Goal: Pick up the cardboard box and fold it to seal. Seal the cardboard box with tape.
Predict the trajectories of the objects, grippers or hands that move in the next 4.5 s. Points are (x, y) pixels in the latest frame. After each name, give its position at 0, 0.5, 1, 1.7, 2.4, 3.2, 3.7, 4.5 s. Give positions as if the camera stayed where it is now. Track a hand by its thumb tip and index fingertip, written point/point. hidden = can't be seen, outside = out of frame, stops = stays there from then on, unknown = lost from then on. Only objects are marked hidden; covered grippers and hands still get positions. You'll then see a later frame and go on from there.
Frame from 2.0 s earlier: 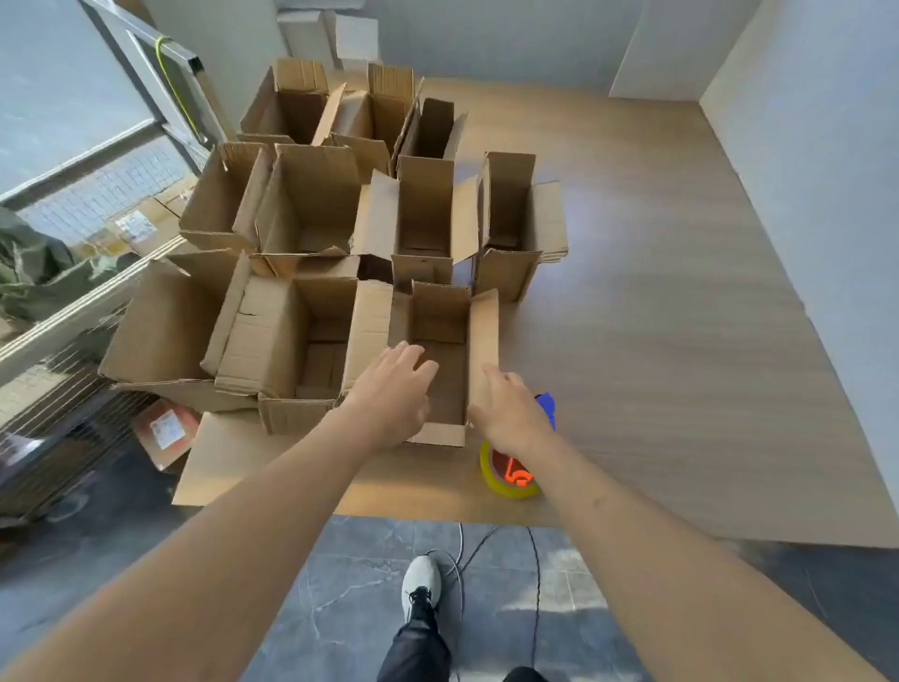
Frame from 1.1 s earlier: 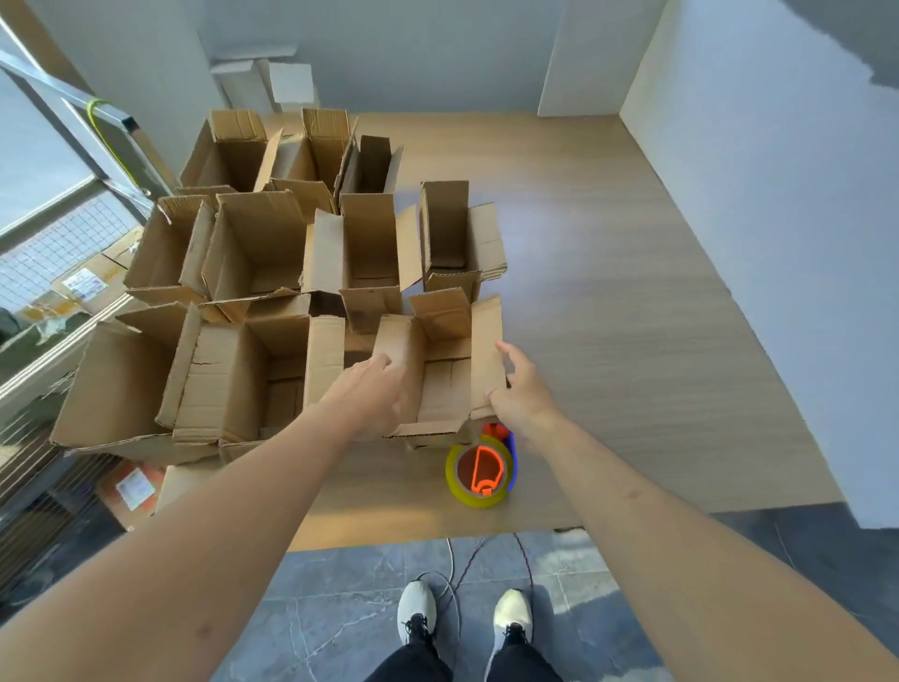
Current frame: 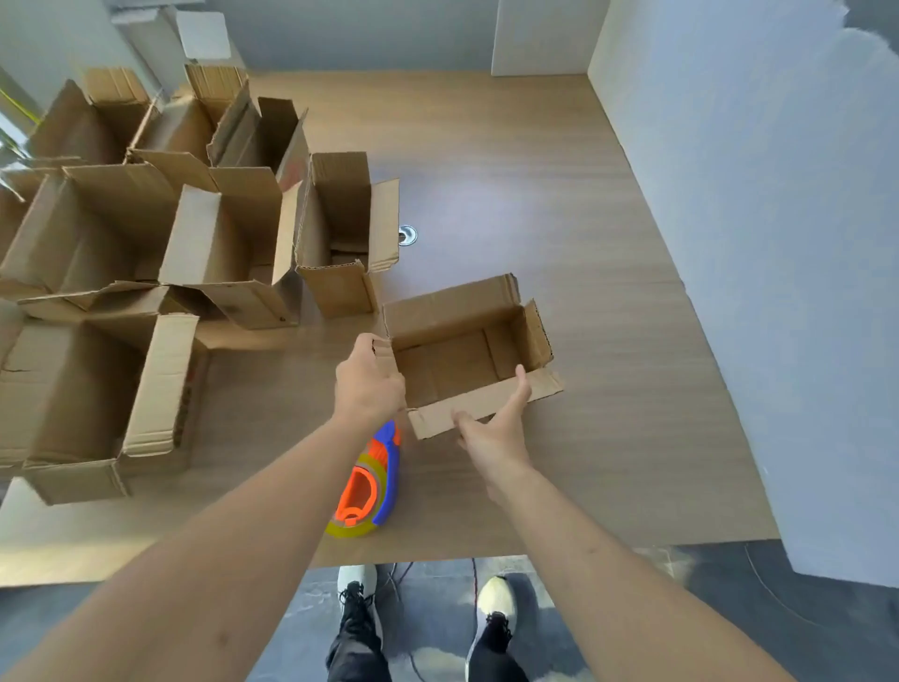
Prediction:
small brown cardboard box: (464, 357) (427, 358) (430, 352) (456, 346) (468, 363) (447, 385) (411, 420) (413, 420)
blue and orange tape dispenser with yellow tape roll: (367, 487) (367, 487) (367, 487) (367, 487) (367, 487) (321, 458) (356, 410) (360, 415)
left hand: (387, 376)/(388, 353) (386, 361)/(365, 337) (393, 386)/(382, 368) (426, 371)/(416, 347) (388, 406)/(364, 405) (348, 488)/(302, 418) (337, 444)/(390, 397) (340, 448)/(399, 408)
right hand: (457, 417)/(515, 360) (466, 378)/(484, 356) (481, 363)/(481, 365) (495, 357)/(532, 275) (478, 368)/(500, 340) (467, 387)/(482, 355) (438, 428)/(445, 385) (426, 414)/(410, 409)

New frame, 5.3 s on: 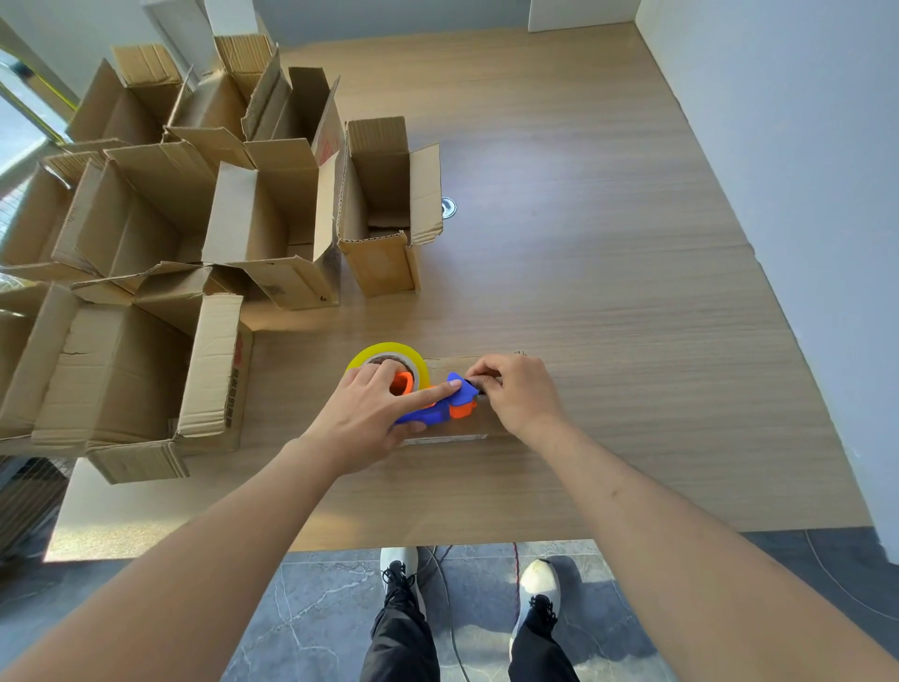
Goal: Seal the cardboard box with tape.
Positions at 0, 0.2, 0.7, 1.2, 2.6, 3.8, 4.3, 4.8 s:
blue and orange tape dispenser with yellow tape roll: (413, 389) (412, 388) (412, 390) (413, 392) (410, 391) (334, 417) (306, 429) (321, 441)
left hand: (424, 416)/(450, 371) (422, 414)/(447, 367) (422, 417)/(446, 370) (420, 421)/(446, 373) (422, 418)/(453, 374) (339, 399)/(370, 381) (308, 415)/(337, 397) (326, 418)/(350, 405)
right hand: (475, 378)/(468, 383) (482, 380)/(471, 385) (508, 384)/(501, 387) (535, 391)/(529, 395) (550, 373)/(544, 355) (497, 384)/(498, 341) (426, 380)/(443, 343) (425, 385)/(445, 346)

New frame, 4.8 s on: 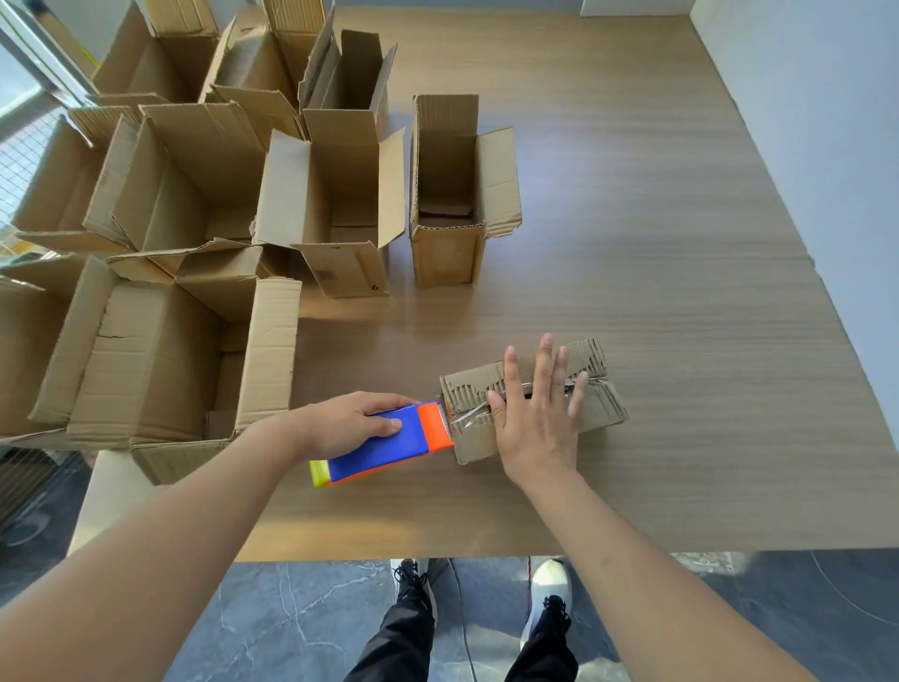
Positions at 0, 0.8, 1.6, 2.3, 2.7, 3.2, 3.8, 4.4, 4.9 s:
small brown cardboard box: (531, 398) (536, 379) (544, 374) (508, 365) (508, 365) (508, 365) (508, 365) (503, 358) (502, 360)
blue and orange tape dispenser with yellow tape roll: (381, 443) (396, 451) (380, 437) (411, 431) (450, 455) (410, 483) (418, 443) (398, 465) (406, 464)
left hand: (396, 420)/(418, 406) (401, 440)/(427, 415) (399, 408)/(400, 402) (396, 461)/(434, 392) (434, 480)/(480, 408) (407, 470)/(446, 427) (423, 429)/(461, 395) (399, 454)/(433, 413) (425, 441)/(435, 424)
right hand: (499, 388)/(520, 348) (478, 390)/(481, 362) (471, 415)/(481, 366) (479, 407)/(462, 377) (491, 423)/(491, 413) (565, 443)/(569, 440) (559, 421)/(579, 403) (490, 434)/(479, 391) (486, 440)/(472, 390)

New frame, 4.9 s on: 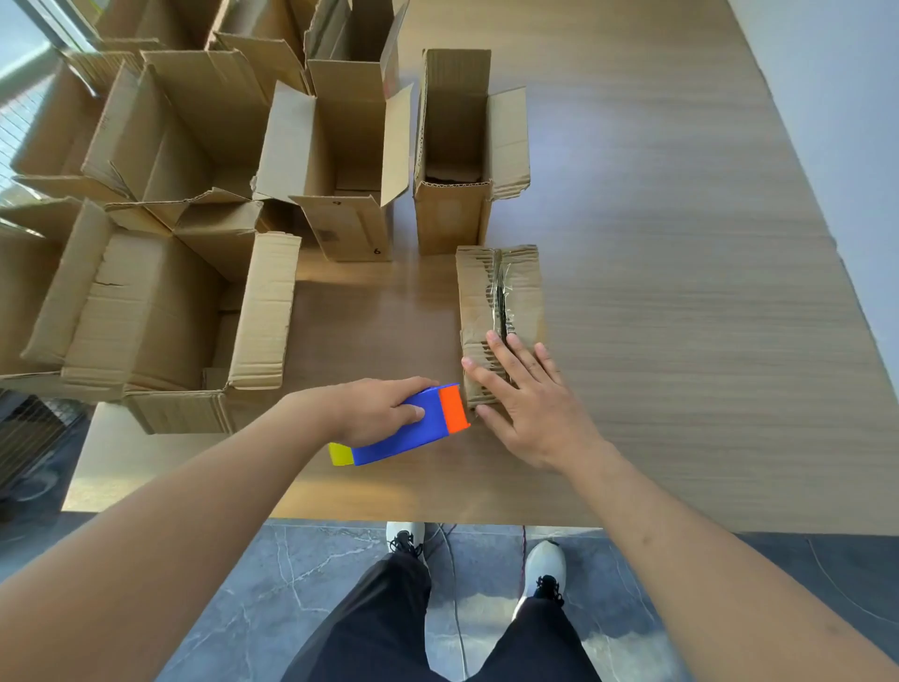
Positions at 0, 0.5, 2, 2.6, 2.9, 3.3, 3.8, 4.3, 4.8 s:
small brown cardboard box: (503, 326) (503, 326) (540, 342) (512, 363) stops
blue and orange tape dispenser with yellow tape roll: (400, 426) (382, 414) (392, 393) (416, 412) (436, 416) (455, 421) (465, 438) (468, 465) (491, 491)
left hand: (420, 403)/(431, 388) (394, 389)/(403, 372) (383, 422)/(407, 364) (402, 440)/(436, 383) (418, 447)/(455, 387) (434, 453)/(482, 393) (443, 462)/(498, 403) (455, 468)/(500, 409) (487, 471)/(525, 425)
right hand: (482, 405)/(470, 355) (467, 406)/(473, 364) (451, 384)/(508, 331) (544, 456)/(504, 388) (492, 391)/(486, 388) (501, 416)/(496, 402) (515, 405)/(504, 412) (510, 415)/(508, 417) (543, 425)/(539, 434)

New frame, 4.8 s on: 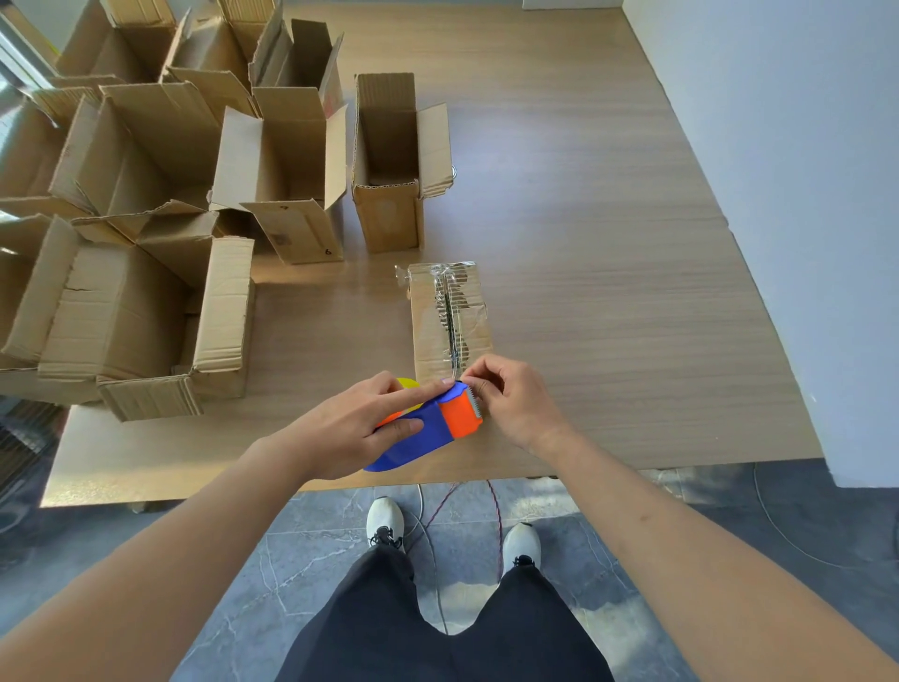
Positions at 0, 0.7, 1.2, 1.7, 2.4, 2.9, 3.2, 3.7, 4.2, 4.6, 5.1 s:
small brown cardboard box: (451, 339) (451, 339) (451, 339) (457, 336) (455, 332) (457, 333) (458, 333) (458, 332) (458, 333) (458, 334) (475, 330)
blue and orange tape dispenser with yellow tape roll: (419, 426) (369, 419) (372, 410) (377, 410) (370, 420) (348, 382) (342, 384) (334, 388) stops
left hand: (419, 415)/(447, 374) (374, 394)/(405, 371) (380, 382)/(410, 366) (385, 383)/(413, 365) (377, 386)/(386, 384) (360, 372)/(364, 338) (375, 390)/(370, 344) (391, 389)/(402, 358) (437, 408)/(433, 372) (426, 403)/(435, 366) (472, 420)/(468, 379)
right hand: (471, 381)/(468, 388) (505, 381)/(504, 391) (500, 383)/(508, 356) (438, 399)/(430, 358) (436, 402)/(425, 360) (416, 394)/(425, 366) (426, 393)/(428, 368) (422, 435)/(434, 336) (467, 397)/(470, 367) (514, 400)/(500, 356) (510, 377)/(542, 345)

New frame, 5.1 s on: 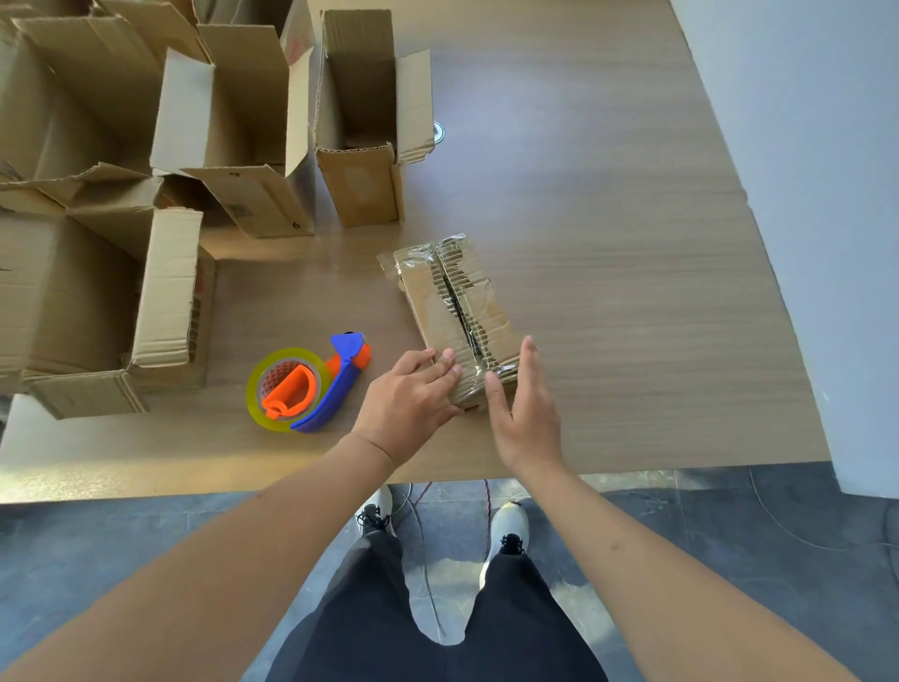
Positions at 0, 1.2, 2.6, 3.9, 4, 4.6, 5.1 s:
small brown cardboard box: (458, 318) (476, 322) (466, 294) (447, 306) (449, 308) (452, 302) (460, 292)
left hand: (451, 418)/(448, 374) (408, 373)/(422, 328) (427, 375)/(432, 346) (409, 403)/(427, 358) (397, 401)/(423, 348) (367, 332)/(375, 283) (365, 287)/(370, 225)
right hand: (493, 374)/(530, 338) (503, 348)/(502, 288) (436, 389)/(456, 306) (449, 388)/(443, 309) (430, 395)/(445, 303) (408, 352)/(423, 294) (410, 334)/(441, 271)

